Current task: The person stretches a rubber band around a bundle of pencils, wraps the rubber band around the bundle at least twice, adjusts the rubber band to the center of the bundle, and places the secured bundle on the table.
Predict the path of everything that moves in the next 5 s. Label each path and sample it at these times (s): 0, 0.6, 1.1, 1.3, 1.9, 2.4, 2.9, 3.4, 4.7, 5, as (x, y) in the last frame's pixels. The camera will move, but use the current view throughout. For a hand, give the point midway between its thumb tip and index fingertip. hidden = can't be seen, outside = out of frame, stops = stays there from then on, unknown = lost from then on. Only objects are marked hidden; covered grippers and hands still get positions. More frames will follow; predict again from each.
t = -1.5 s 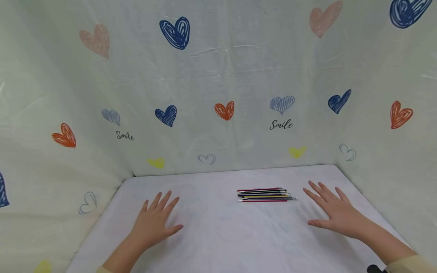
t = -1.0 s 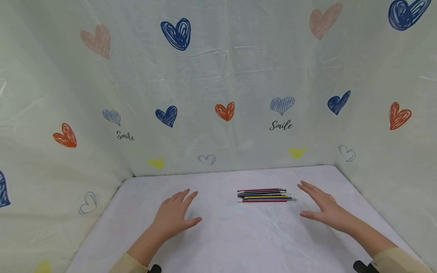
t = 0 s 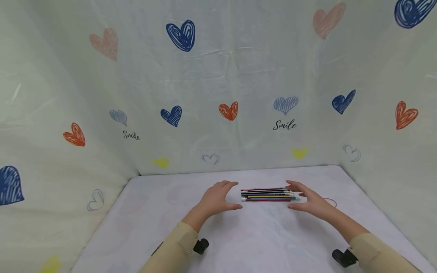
bundle of striped pencils: (268, 195) (268, 195) (268, 195) (268, 194) (268, 195) (268, 198) (268, 198) (268, 198) (268, 206) (267, 208)
left hand: (238, 197) (255, 190) (261, 190) (261, 193) (257, 196) (257, 199) (257, 201) (258, 202) (258, 211) (257, 212)
right hand: (286, 194) (281, 191) (275, 193) (275, 194) (273, 196) (275, 200) (283, 200) (277, 201) (277, 213) (277, 215)

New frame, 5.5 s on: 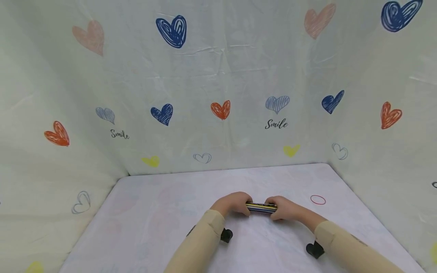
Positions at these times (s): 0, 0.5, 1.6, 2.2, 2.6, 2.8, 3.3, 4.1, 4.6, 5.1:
bundle of striped pencils: (258, 208) (255, 214) (235, 205) (233, 208) (234, 206) (234, 206) (233, 206) (232, 204) (231, 204) (231, 201)
left hand: (248, 213) (250, 227) (228, 221) (231, 223) (231, 221) (230, 221) (231, 221) (230, 219) (229, 218) (231, 214)
right hand: (268, 216) (265, 219) (246, 196) (243, 195) (249, 190) (255, 189) (242, 198) (245, 199) (246, 198) (248, 191)

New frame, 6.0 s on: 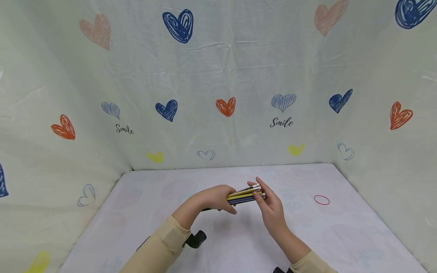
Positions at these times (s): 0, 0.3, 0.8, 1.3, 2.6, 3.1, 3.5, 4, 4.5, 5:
left hand: (236, 211) (235, 211) (237, 217) (239, 218) (235, 216) stops
right hand: (254, 187) (255, 186) (245, 195) (247, 197) (304, 197) (324, 197) (323, 204) (324, 208) stops

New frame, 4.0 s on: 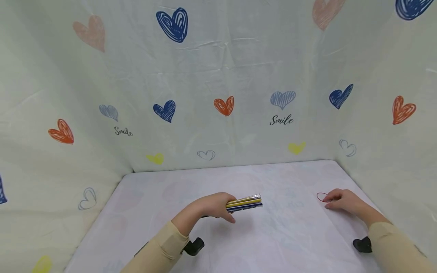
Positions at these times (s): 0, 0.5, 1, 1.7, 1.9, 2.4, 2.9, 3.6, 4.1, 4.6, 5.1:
red rubber band: (324, 197) (325, 199) (324, 201) (306, 208) (297, 209) (282, 209) (272, 212) (274, 223) (268, 204) (264, 196) (265, 199)
right hand: (326, 206) (327, 205) (326, 206) (308, 204) (299, 206) (282, 204) (268, 205) (268, 207) (269, 196) (265, 192) (261, 200)

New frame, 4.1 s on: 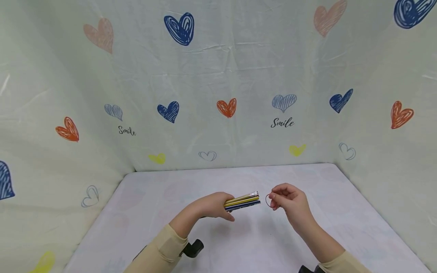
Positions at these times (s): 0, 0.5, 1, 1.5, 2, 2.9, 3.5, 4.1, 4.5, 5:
bundle of striped pencils: (231, 205) (231, 204) (231, 203) (233, 205) (235, 206) (236, 206) (233, 199) (231, 195) stops
red rubber band: (270, 201) (266, 194) (268, 197) (260, 196) (254, 200) (249, 204) (250, 204) (249, 201) (249, 199) (251, 198)
left hand: (233, 218) (234, 217) (234, 216) (236, 218) (237, 220) (237, 219) (236, 210) (236, 205) (237, 202) (240, 201)
right hand: (270, 196) (266, 192) (262, 199) (252, 199) (249, 205) (247, 205) (255, 211) (251, 221) (252, 220) (246, 211)

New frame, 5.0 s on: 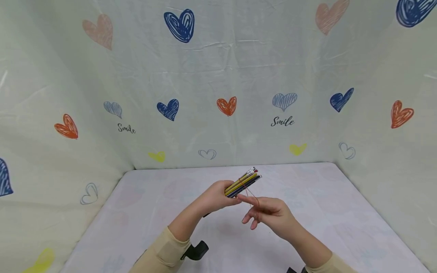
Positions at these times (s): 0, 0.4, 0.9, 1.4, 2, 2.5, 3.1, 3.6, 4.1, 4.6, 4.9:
bundle of striped pencils: (231, 192) (229, 188) (229, 189) (228, 188) (228, 193) (232, 198) (239, 197) (244, 198) (242, 200) (242, 207) (243, 209)
red rubber band: (251, 196) (254, 196) (255, 189) (251, 189) (253, 195) (249, 197) (257, 197) (259, 199) (256, 200) (261, 208) (262, 212)
left hand: (239, 200) (239, 190) (237, 190) (232, 191) (229, 196) (233, 205) (223, 208) (226, 207) (221, 207) (229, 212) (230, 215)
right hand: (246, 209) (261, 181) (262, 175) (256, 178) (250, 188) (249, 198) (257, 198) (253, 201) (256, 205) (254, 214) (254, 217)

